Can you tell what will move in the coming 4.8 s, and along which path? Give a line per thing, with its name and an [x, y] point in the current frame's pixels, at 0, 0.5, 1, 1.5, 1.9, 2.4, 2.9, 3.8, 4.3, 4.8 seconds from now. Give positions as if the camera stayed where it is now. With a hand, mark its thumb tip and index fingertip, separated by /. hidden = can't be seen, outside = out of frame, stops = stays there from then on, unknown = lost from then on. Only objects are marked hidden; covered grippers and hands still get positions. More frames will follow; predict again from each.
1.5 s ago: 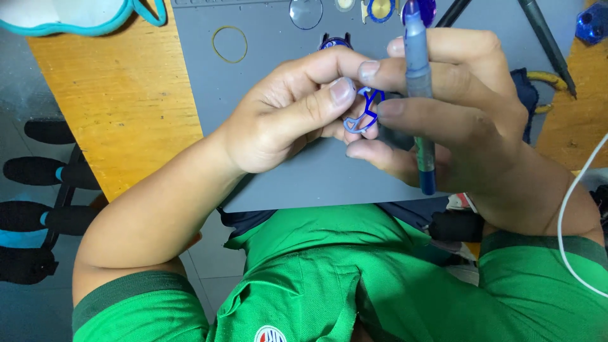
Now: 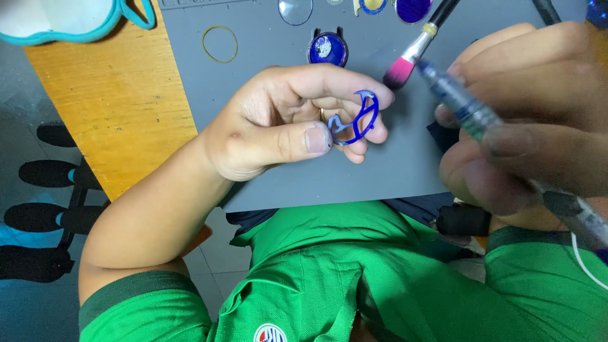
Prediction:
small blue openwork watch frame: [355, 119] [353, 116] [355, 116] [358, 114] [360, 108] [364, 103] [360, 114] [356, 133] [358, 132] [356, 128]
blue and silver paint marker: [513, 152] [487, 178] [490, 179] [489, 183] [475, 179] [488, 175] [503, 110] [500, 108] [501, 110] [502, 152]
left hand: [326, 143]/[382, 95] [324, 135]/[379, 93] [330, 139]/[383, 94] [337, 136]/[382, 92] [341, 136]/[379, 80] [348, 139]/[376, 71] [336, 143]/[380, 85] [326, 155]/[378, 113] [330, 154]/[377, 112] [329, 145]/[379, 110]
right hand: [464, 179]/[497, 131] [433, 172]/[434, 128] [438, 168]/[442, 134] [425, 170]/[435, 129] [417, 176]/[425, 124] [433, 163]/[441, 121] [528, 126]/[473, 90] [538, 122]/[485, 90] [541, 134]/[481, 92] [489, 178]/[470, 127]

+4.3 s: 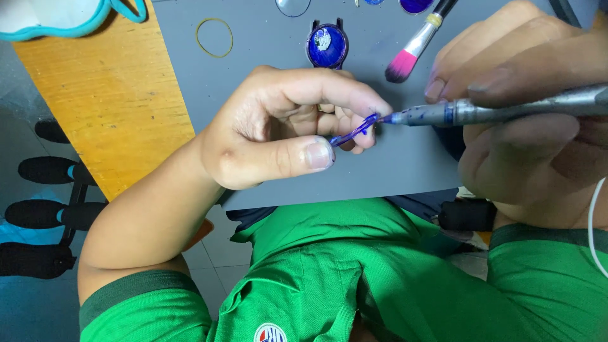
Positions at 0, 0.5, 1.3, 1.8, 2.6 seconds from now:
small blue openwork watch frame: [355, 131] [354, 127] [357, 120] stops
blue and silver paint marker: [508, 108] [509, 153] [503, 157] [483, 177] [478, 181]
left hand: [326, 155]/[376, 110] [324, 146]/[377, 108] [331, 149]/[377, 91] [329, 148]/[374, 90] [328, 141]/[371, 90]
right hand: [553, 136]/[487, 88] [494, 182]/[475, 126] [454, 172]/[474, 127] [431, 173]/[441, 132] [425, 173]/[428, 126]

